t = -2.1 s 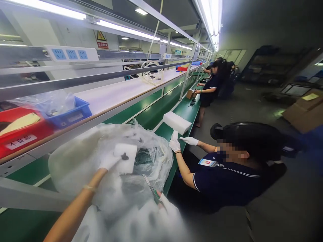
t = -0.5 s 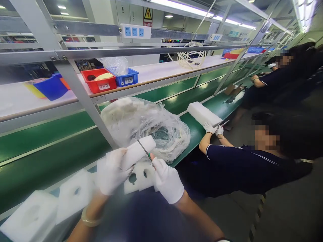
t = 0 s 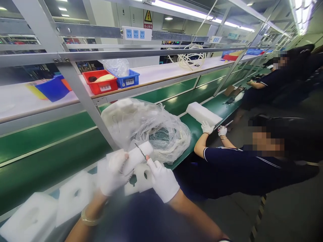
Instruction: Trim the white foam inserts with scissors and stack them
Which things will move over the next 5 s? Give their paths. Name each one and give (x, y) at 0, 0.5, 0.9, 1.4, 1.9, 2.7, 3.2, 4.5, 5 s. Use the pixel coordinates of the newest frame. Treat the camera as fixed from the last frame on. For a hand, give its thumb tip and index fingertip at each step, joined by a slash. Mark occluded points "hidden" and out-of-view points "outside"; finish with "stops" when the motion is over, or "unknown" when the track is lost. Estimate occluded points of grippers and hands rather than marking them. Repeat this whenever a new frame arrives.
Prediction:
green-handled cutting tool: (144, 155) (142, 159) (140, 158) (135, 164) (149, 164) (141, 169) (155, 167) hidden (164, 141)
white foam insert with hole: (136, 157) (131, 153) (131, 154) (124, 158) (65, 196) (75, 176) (115, 160) hidden hidden
left hand: (130, 166)/(128, 156) (126, 162)/(121, 153) (125, 164)/(120, 157) (118, 167)/(111, 159) (37, 215)/(38, 199) (64, 178)/(54, 176) (114, 155)/(111, 150) unknown
right hand: (154, 172)/(148, 157) (153, 174)/(144, 159) (149, 173)/(142, 159) (146, 174)/(138, 163) (156, 171)/(151, 162) (151, 175)/(144, 168) (162, 174)/(154, 164) unknown

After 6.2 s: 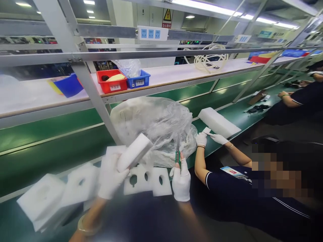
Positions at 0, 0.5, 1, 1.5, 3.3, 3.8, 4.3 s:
green-handled cutting tool: (178, 153) (139, 169) (137, 169) (135, 170) (197, 188) (189, 170) (187, 164)
white foam insert with hole: (134, 153) (140, 157) (139, 160) (133, 156) (116, 157) stops
left hand: (130, 166)/(125, 156) (129, 171)/(124, 162) (126, 173)/(124, 165) (122, 170)/(120, 162) (170, 144)/(168, 142) unknown
right hand: (173, 165)/(177, 153) (147, 181)/(142, 169) (147, 183)/(140, 170) (143, 183)/(137, 170) (197, 197)/(196, 189) (190, 179)/(189, 174) (188, 173)/(188, 165)

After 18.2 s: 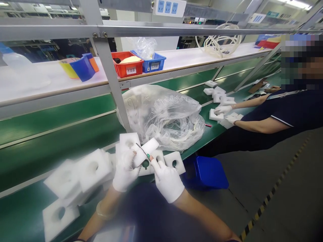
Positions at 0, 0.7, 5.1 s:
green-handled cutting tool: (147, 156) (144, 155) (215, 152)
white foam insert with hole: (145, 151) (139, 147) hidden
left hand: (137, 161)/(134, 152) (132, 156)/(128, 149) unknown
right hand: (158, 169)/(150, 157) (154, 168)/(147, 157) (207, 165)/(208, 153)

